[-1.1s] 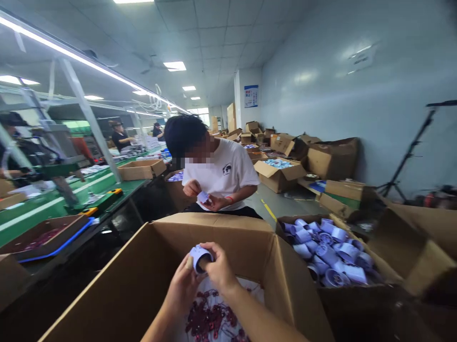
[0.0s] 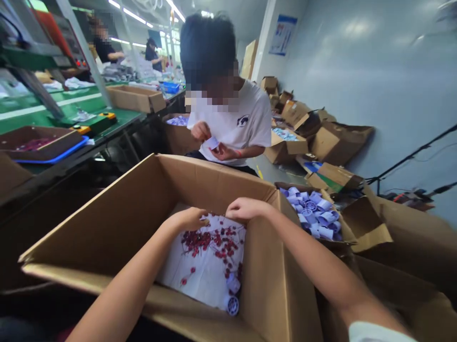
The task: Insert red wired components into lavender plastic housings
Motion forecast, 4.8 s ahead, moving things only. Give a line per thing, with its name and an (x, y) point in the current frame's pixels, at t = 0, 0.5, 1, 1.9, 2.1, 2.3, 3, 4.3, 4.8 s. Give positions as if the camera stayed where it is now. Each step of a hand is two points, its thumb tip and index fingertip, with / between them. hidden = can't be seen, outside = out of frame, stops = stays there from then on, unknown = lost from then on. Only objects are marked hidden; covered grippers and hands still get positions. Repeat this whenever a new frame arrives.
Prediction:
lavender plastic housing: (233, 283) (233, 293) (232, 298) (205, 205) (204, 210) (196, 205) (190, 195) (175, 191) (192, 194)
red wired component: hidden hidden hidden hidden hidden (217, 199) (217, 197) (215, 199) (204, 206)
left hand: (210, 209)/(210, 207) (203, 231)/(202, 230) (206, 228)/(208, 223) (218, 214)/(213, 195) (209, 229)/(211, 207) (201, 224)/(206, 198) (193, 208)/(197, 183) (172, 184)/(179, 188) (187, 191)/(188, 182)

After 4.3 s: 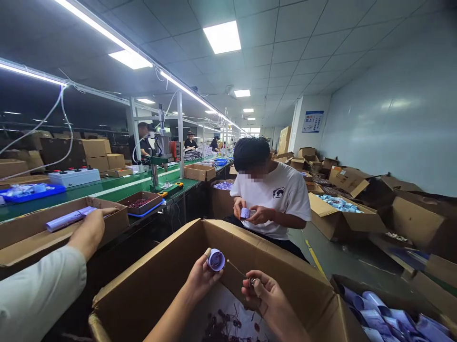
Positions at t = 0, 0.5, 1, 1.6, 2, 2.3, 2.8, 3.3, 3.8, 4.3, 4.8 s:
lavender plastic housing: (216, 260) (229, 268) (229, 268) (231, 270) (234, 273) (235, 271) (237, 273) (238, 276) (239, 280) stops
red wired component: (250, 279) (238, 285) (237, 286) (236, 284) (242, 281) (239, 281) (240, 281) (240, 284) hidden hidden hidden
left hand: (213, 250)/(217, 255) (224, 261)/(226, 251) (223, 261)/(227, 251) (228, 265)/(231, 252) (230, 266)/(234, 255) (230, 266)/(235, 256) (231, 267)/(234, 253) (235, 271)/(242, 267) (234, 273)/(242, 267) (234, 276)/(240, 271) (236, 274)/(244, 266)
right hand: (254, 281)/(248, 277) (242, 285)/(237, 283) (240, 285)/(235, 284) (237, 283)/(231, 282) (240, 278)/(241, 279) (236, 284)/(238, 288) (240, 283)/(237, 278) (239, 283)/(237, 283) (242, 284)/(242, 280) (240, 282)/(242, 268) (239, 279)/(241, 270)

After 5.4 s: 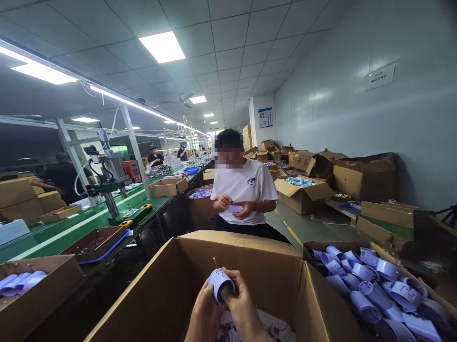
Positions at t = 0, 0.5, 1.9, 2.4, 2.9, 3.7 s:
left hand: (212, 283)/(220, 273) (223, 275)/(227, 268) outside (229, 320)/(233, 314) (211, 317)/(213, 317) (210, 316)/(212, 309)

